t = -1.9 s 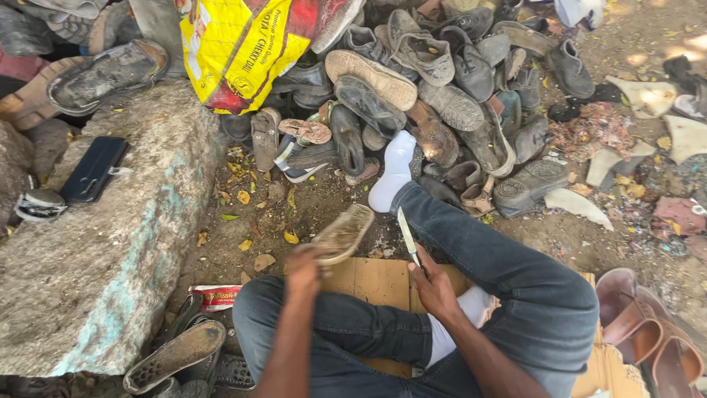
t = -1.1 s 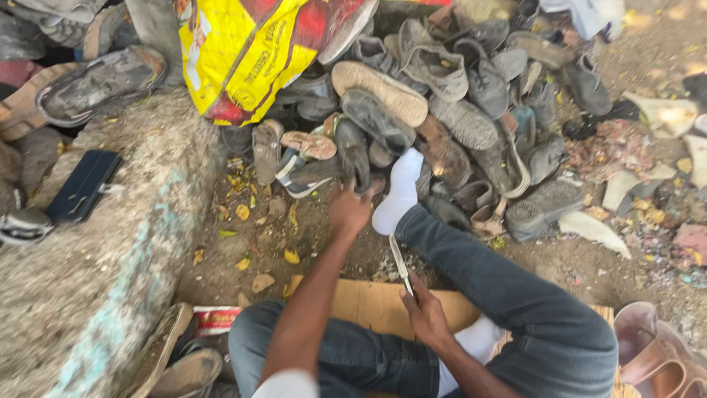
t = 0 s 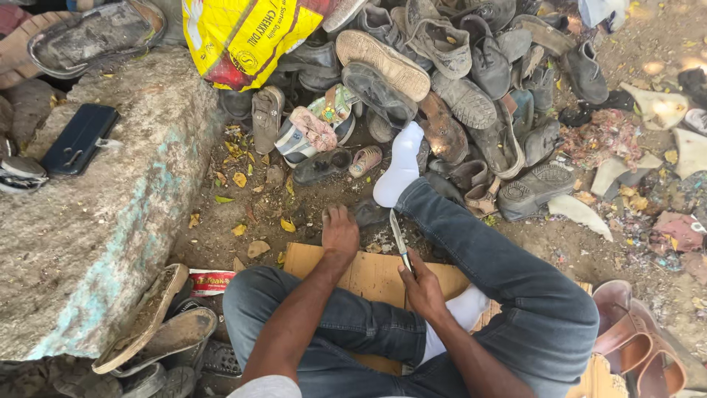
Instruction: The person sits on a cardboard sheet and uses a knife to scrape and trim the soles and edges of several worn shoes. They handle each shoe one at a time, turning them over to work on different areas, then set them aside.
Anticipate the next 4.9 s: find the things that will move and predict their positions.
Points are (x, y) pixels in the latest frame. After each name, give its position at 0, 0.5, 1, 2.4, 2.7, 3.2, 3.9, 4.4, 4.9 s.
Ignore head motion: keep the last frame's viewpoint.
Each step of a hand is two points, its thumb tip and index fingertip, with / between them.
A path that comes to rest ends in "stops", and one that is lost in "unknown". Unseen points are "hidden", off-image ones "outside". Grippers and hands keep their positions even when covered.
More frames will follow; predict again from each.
knife: (399, 240) (388, 247) (364, 224) (366, 235) (373, 234) (371, 230) (382, 234) (381, 236) (383, 229)
dusty black leather shoe: (362, 217) (363, 223) (360, 219) (360, 215) (366, 218) (366, 212) (375, 216) (376, 214) (375, 210)
left hand: (352, 226)/(344, 211) (354, 233)/(352, 227) (353, 235)/(348, 222) (353, 239)/(351, 225) (360, 217)/(351, 216) (360, 212)/(352, 212) (368, 220)/(363, 219) stops
right hand: (400, 267)/(409, 248) (393, 268)/(398, 251) (374, 244)/(377, 227) (380, 265)/(376, 241) (382, 263)/(385, 240) (380, 253)/(383, 234) (387, 245)/(388, 233) (391, 251)/(391, 238) (394, 240)/(395, 238)

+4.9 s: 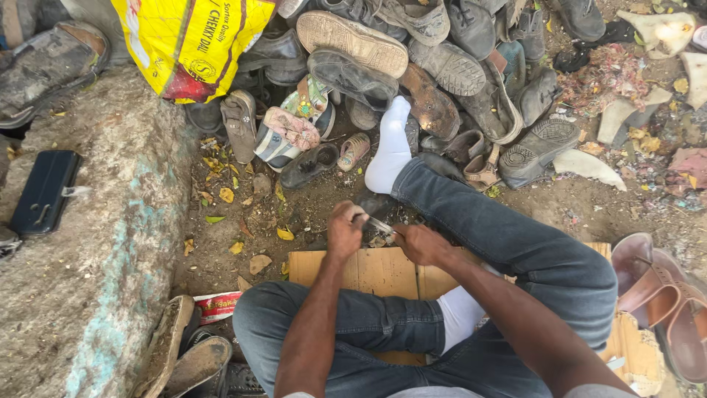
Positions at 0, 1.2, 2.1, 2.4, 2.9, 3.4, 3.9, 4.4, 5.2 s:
knife: (382, 227) (386, 237) (385, 255) (383, 256) (408, 245) (418, 240) (406, 236) (405, 235) (401, 242)
dusty black leather shoe: (371, 209) (373, 212) (378, 213) (374, 211) (372, 212) (387, 208) (392, 214) (391, 211) (392, 219)
left hand: (368, 216)/(363, 216) (368, 217)/(365, 214) (373, 218)/(370, 214) (372, 219)/(370, 217) (376, 228)/(370, 212) (402, 224)/(399, 213) (391, 208)/(381, 197) (391, 207)/(382, 202) (396, 211)/(389, 206)
right hand: (396, 237)/(396, 234) (398, 252)/(399, 246) (387, 268)/(388, 260) (385, 276)/(387, 270) (409, 268)/(409, 258) (417, 263)/(416, 254) (412, 255)/(411, 247) (409, 249)/(409, 241) (402, 256)/(403, 250)

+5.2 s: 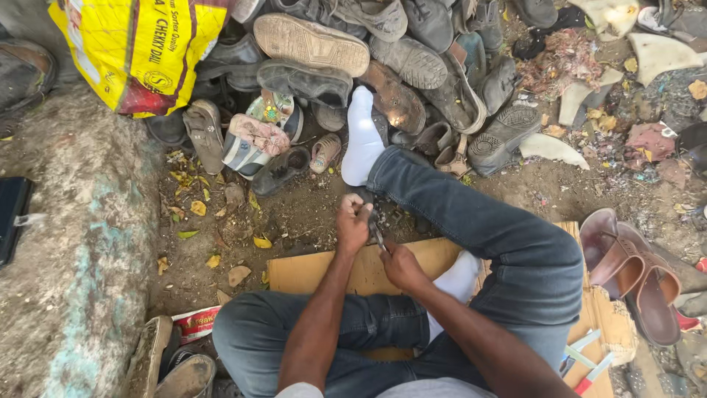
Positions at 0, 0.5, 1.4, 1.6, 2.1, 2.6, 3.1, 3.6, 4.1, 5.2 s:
knife: (379, 238) (381, 243) (383, 248) (379, 241) (376, 253) (379, 253) (396, 270) (377, 221) (372, 217) (354, 227)
dusty black leather shoe: (368, 216) (375, 219) (381, 215) (384, 210) (388, 214) (386, 217) (386, 229) (330, 219) stops
left hand: (371, 208)/(363, 204) (374, 205)/(366, 202) (374, 196)/(365, 188) (373, 191)/(366, 184) (379, 185)/(372, 180) (371, 216)/(384, 200) (375, 240)/(377, 235) (360, 202)/(354, 198) (361, 204)/(355, 201) (353, 200)/(349, 198)
right hand: (381, 252)/(382, 246) (380, 250)/(381, 246) (382, 261)/(383, 259) (376, 252)/(380, 249) (372, 251)/(366, 252) (375, 269)/(374, 271) (398, 290)/(396, 285) (382, 238)/(379, 234) (377, 232)/(377, 228) (353, 239)/(354, 231)

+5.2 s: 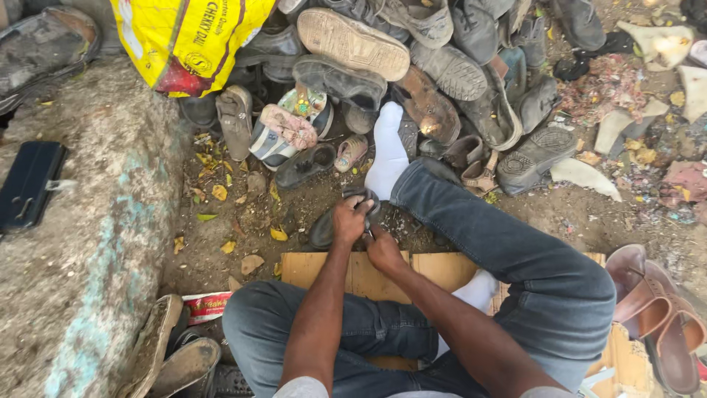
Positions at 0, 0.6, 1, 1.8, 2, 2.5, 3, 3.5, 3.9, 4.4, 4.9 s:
knife: (369, 232) (357, 248) (352, 259) (383, 248) (385, 245) (388, 241) (390, 253) (387, 257) (389, 259) (385, 276) (383, 221)
dusty black leather shoe: (342, 219) (341, 218) (341, 216) (362, 198) (364, 209) (365, 206) (363, 208) (367, 212) (372, 214) (376, 218) (350, 213)
left hand: (371, 205)/(367, 203) (363, 201)/(363, 199) (365, 200)/(364, 197) (379, 213)/(361, 196) (382, 214)/(370, 194) (383, 203)/(364, 183) (382, 199)/(360, 185) (381, 199)/(365, 193) (379, 197)/(373, 195) (371, 196)/(367, 190) (329, 210)/(327, 212)
right hand: (367, 245)/(368, 237) (356, 260)/(358, 255) (351, 280)/(350, 276) (386, 264)/(386, 257) (384, 253)/(387, 242) (389, 257)/(390, 250) (392, 264)/(393, 258) (390, 267)/(393, 259) (384, 272)/(388, 269) (383, 294)/(384, 291) (394, 243)/(396, 222)

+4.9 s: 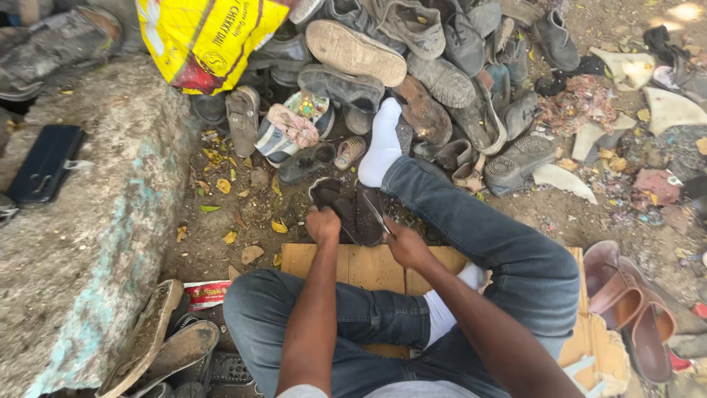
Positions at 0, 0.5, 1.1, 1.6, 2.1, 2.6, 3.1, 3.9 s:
knife: (377, 216) (351, 197) (349, 197) (360, 217) (355, 218) hidden hidden hidden
dusty black leather shoe: (345, 209) (339, 212) (337, 211) (335, 214) (332, 218) (325, 226) (332, 241) (341, 268)
left hand: (325, 206)/(322, 208) (328, 213)/(315, 210) (327, 217)/(315, 213) (325, 217)/(312, 214) (324, 223)/(312, 222) (318, 234)/(306, 232) (333, 251)/(322, 249) (344, 284)/(327, 269)
right hand: (387, 235)/(389, 217) (358, 212)/(354, 194) (369, 231)/(362, 202) (373, 245)/(366, 218) (371, 233)/(368, 217) (369, 250)/(357, 228) (376, 257)/(360, 236) (388, 257)/(368, 237)

